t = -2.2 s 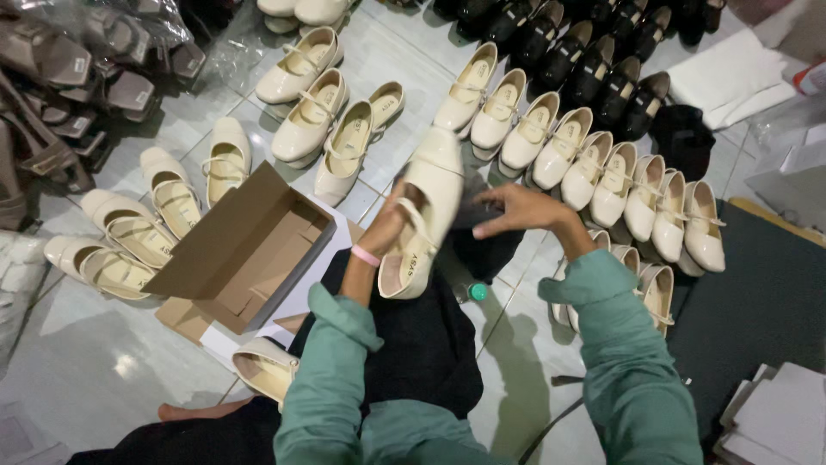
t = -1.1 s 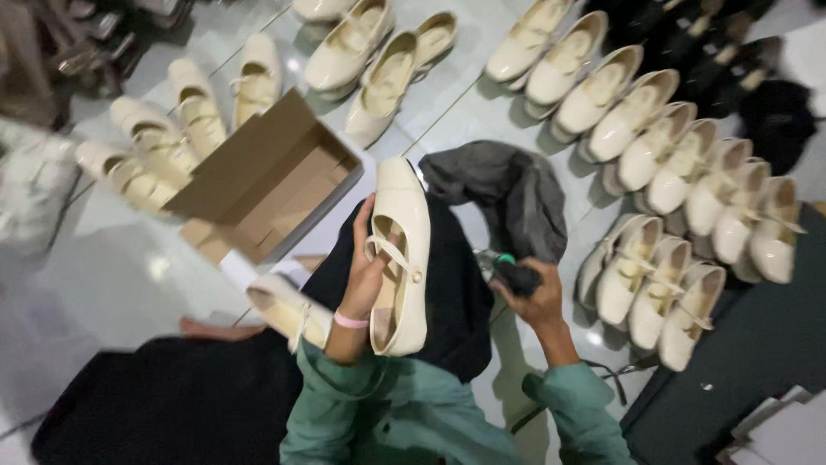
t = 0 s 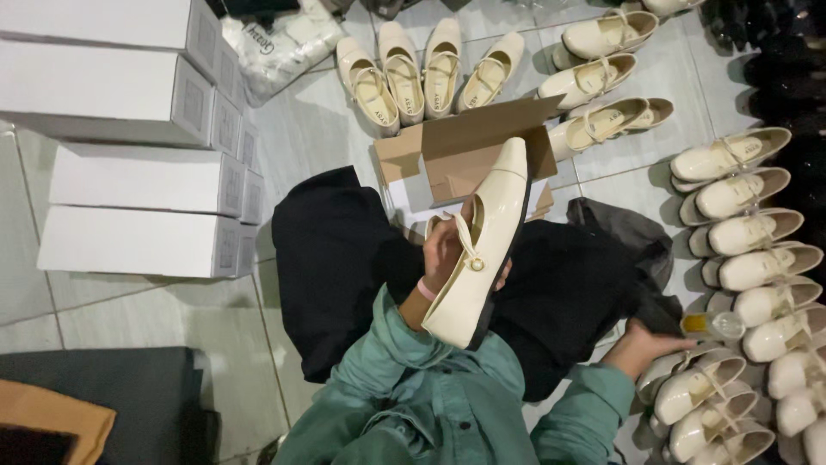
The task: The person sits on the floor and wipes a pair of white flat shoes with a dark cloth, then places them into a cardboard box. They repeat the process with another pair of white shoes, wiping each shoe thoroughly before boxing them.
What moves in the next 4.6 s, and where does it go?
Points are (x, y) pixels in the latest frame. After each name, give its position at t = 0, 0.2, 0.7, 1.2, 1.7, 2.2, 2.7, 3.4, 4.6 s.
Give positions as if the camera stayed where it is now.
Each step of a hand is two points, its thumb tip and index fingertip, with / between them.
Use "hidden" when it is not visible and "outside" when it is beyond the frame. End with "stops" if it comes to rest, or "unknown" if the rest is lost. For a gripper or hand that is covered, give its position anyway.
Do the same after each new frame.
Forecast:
cream Mary Jane flat shoe: (481, 245) (478, 244) (472, 274) (470, 256) (479, 267) (475, 269) (473, 269) (482, 272) (502, 285)
dark gray wiping cloth: (639, 269) (636, 268) (661, 212) (646, 226) (539, 267) (539, 249) (540, 293) (524, 292) (543, 266)
small bottle with green cap: (712, 324) (698, 317) (632, 178) (603, 166) stops
left hand: (453, 217)/(504, 218) (448, 218)/(493, 206) (458, 254)/(480, 213) (466, 236)/(473, 198) (492, 259)/(494, 217) (486, 267)/(490, 224) (483, 264)/(488, 222) (471, 278)/(487, 227) (496, 293)/(469, 244)
right hand: (729, 338)/(711, 296) (712, 330)/(701, 316) (646, 173)/(658, 183) (628, 207)/(628, 206) (538, 286)/(545, 284) (531, 280)/(533, 270) (541, 307)/(553, 306) (514, 303)/(531, 298) (531, 294)/(544, 294)

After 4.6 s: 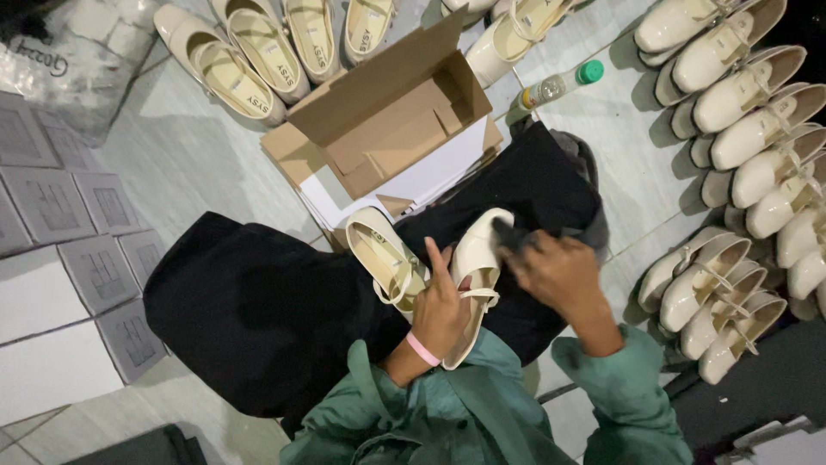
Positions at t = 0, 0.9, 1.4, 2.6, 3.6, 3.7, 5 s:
cream Mary Jane flat shoe: (475, 278) (489, 269) (491, 279) (486, 309) (490, 291) stops
dark gray wiping cloth: (516, 238) (491, 288) (503, 303) (600, 113) (664, 135) (643, 107) (542, 276)
small bottle with green cap: (560, 84) (560, 84) (560, 84) (570, 105) (620, 105) (594, 100) (580, 111)
left hand: (471, 285)/(427, 242) (490, 304)/(439, 246) (494, 299)/(442, 244) (461, 286)/(467, 234) (515, 307)/(476, 240) (513, 305)/(475, 239) (520, 316)/(476, 239)
right hand: (510, 273)/(523, 271) (512, 294)/(528, 289) (523, 305)/(537, 299) (570, 102)/(589, 95) (663, 104)/(642, 118) (617, 92)/(612, 107) (547, 293)/(557, 280)

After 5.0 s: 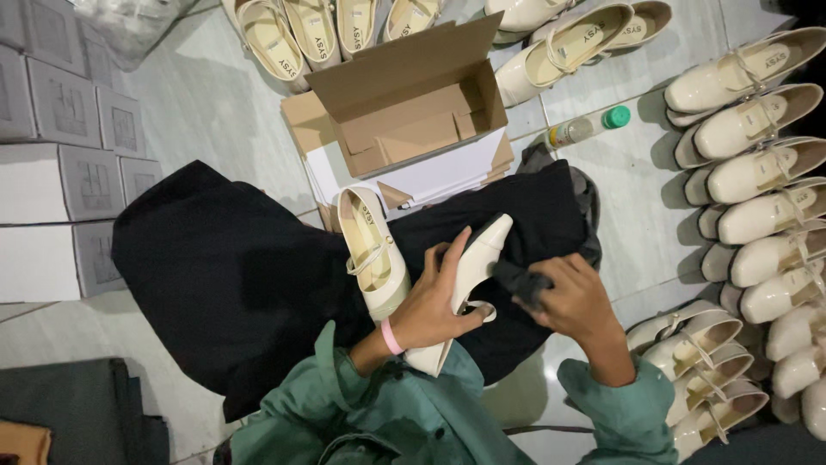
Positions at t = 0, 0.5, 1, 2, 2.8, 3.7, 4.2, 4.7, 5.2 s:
cream Mary Jane flat shoe: (467, 282) (475, 315) (470, 290) (463, 292) (466, 302) (461, 305) (461, 256) (460, 259) (452, 228)
dark gray wiping cloth: (521, 282) (567, 300) (524, 270) (511, 277) (510, 289) (509, 293) (499, 320) (482, 318) (496, 315)
left hand: (490, 312)/(464, 226) (496, 346)/(483, 245) (499, 338)/(471, 226) (486, 310)/(486, 230) (489, 319)/(486, 236) (464, 268)/(478, 228) (469, 237)/(458, 198) (459, 224)/(454, 193) (431, 198)/(442, 189)
right hand: (523, 299)/(536, 288) (544, 311)/(557, 287) (506, 293)/(523, 280) (507, 294)/(522, 283) (510, 303)/(527, 296) (502, 303)/(519, 289) (503, 342)/(514, 331) (492, 347)/(500, 331) (471, 318)/(501, 311)

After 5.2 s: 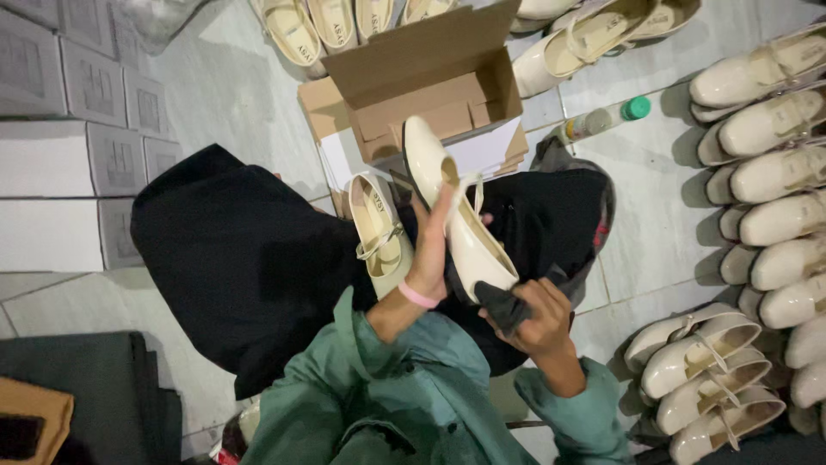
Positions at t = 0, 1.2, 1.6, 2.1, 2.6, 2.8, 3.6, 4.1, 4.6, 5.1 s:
cream Mary Jane flat shoe: (462, 217) (377, 159) (411, 187) (420, 211) (377, 195) (418, 215) (444, 226) (436, 226) (442, 233) (449, 232)
dark gray wiping cloth: (506, 304) (467, 266) (475, 248) (459, 270) (465, 311) (457, 314) (443, 316) (441, 310) (446, 306) (467, 273)
left hand: (442, 186)/(453, 178) (363, 229)/(337, 161) (396, 267)/(382, 162) (401, 249)/(393, 163) (382, 212)/(372, 172) (403, 220)/(453, 207) (407, 238)/(474, 235) (402, 241)/(488, 224) (389, 244)/(471, 233) (401, 247)/(476, 237)
right hand: (481, 306)/(511, 300) (438, 271)/(467, 276) (451, 258)/(475, 259) (445, 286)/(467, 276) (435, 317)/(471, 305) (433, 302)/(453, 293) (426, 334)/(465, 326) (424, 327)/(456, 316) (433, 311)/(465, 311) (445, 300)/(469, 294)

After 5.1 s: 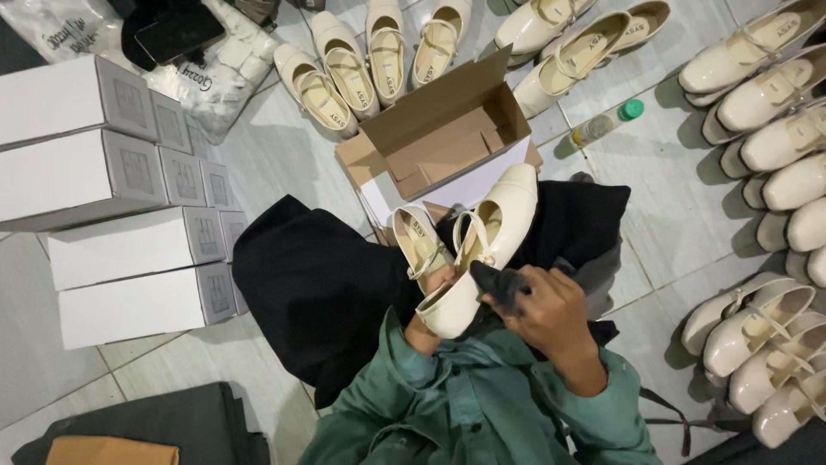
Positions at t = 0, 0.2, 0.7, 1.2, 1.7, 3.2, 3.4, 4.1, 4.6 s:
cream Mary Jane flat shoe: (480, 249) (486, 245) (466, 244) (337, 291) (232, 357) (384, 276) (380, 271) (407, 266) (434, 260)
dark gray wiping cloth: (503, 285) (469, 338) (590, 265) (657, 129) (611, 145) (671, 196) (670, 248) (522, 315) (504, 350)
small bottle with green cap: (607, 121) (607, 121) (607, 121) (607, 121) (573, 145) (621, 184) (605, 191) stops
left hand: (439, 268)/(505, 251) (441, 267)/(505, 249) (452, 280)/(488, 254) (379, 318)/(383, 281) (385, 247)/(423, 211) (451, 255)/(458, 213) (461, 251)/(472, 219) (481, 259)/(477, 238) (491, 269)/(487, 239)
right hand: (487, 313)/(508, 305) (491, 350)/(499, 332) (562, 264)/(586, 256) (620, 138)/(660, 132) (590, 129)/(616, 125) (658, 188)/(664, 184) (647, 234)/(646, 233) (531, 341)/(542, 326) (538, 359)/(547, 337)

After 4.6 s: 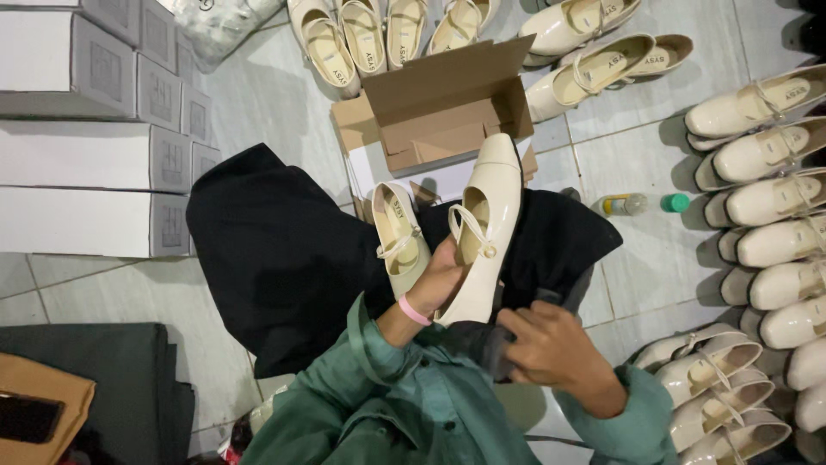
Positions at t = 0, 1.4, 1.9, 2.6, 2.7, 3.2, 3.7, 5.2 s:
cream Mary Jane flat shoe: (481, 232) (442, 209) (464, 224) (331, 345) stops
cream Mary Jane flat shoe: (400, 238) (400, 238) (400, 238) (398, 245) (400, 243) (389, 177) (475, 207) (456, 221)
dark gray wiping cloth: (485, 344) (490, 318) (504, 289) (611, 225) (616, 229) (549, 197) (538, 248) (515, 279)
left hand: (488, 261)/(488, 230) (464, 248)/(458, 216) (482, 268)/(477, 223) (374, 238)/(390, 224) (382, 237)/(388, 233) (387, 217)/(373, 214) (429, 218)/(439, 199) (455, 240)/(447, 192)
right hand: (518, 358)/(532, 338) (504, 326)/(522, 323) (513, 330)/(525, 317) (628, 233)/(589, 237) (633, 235)/(590, 241) (539, 211)/(511, 187) (504, 218)/(493, 200) (493, 292)/(528, 274)

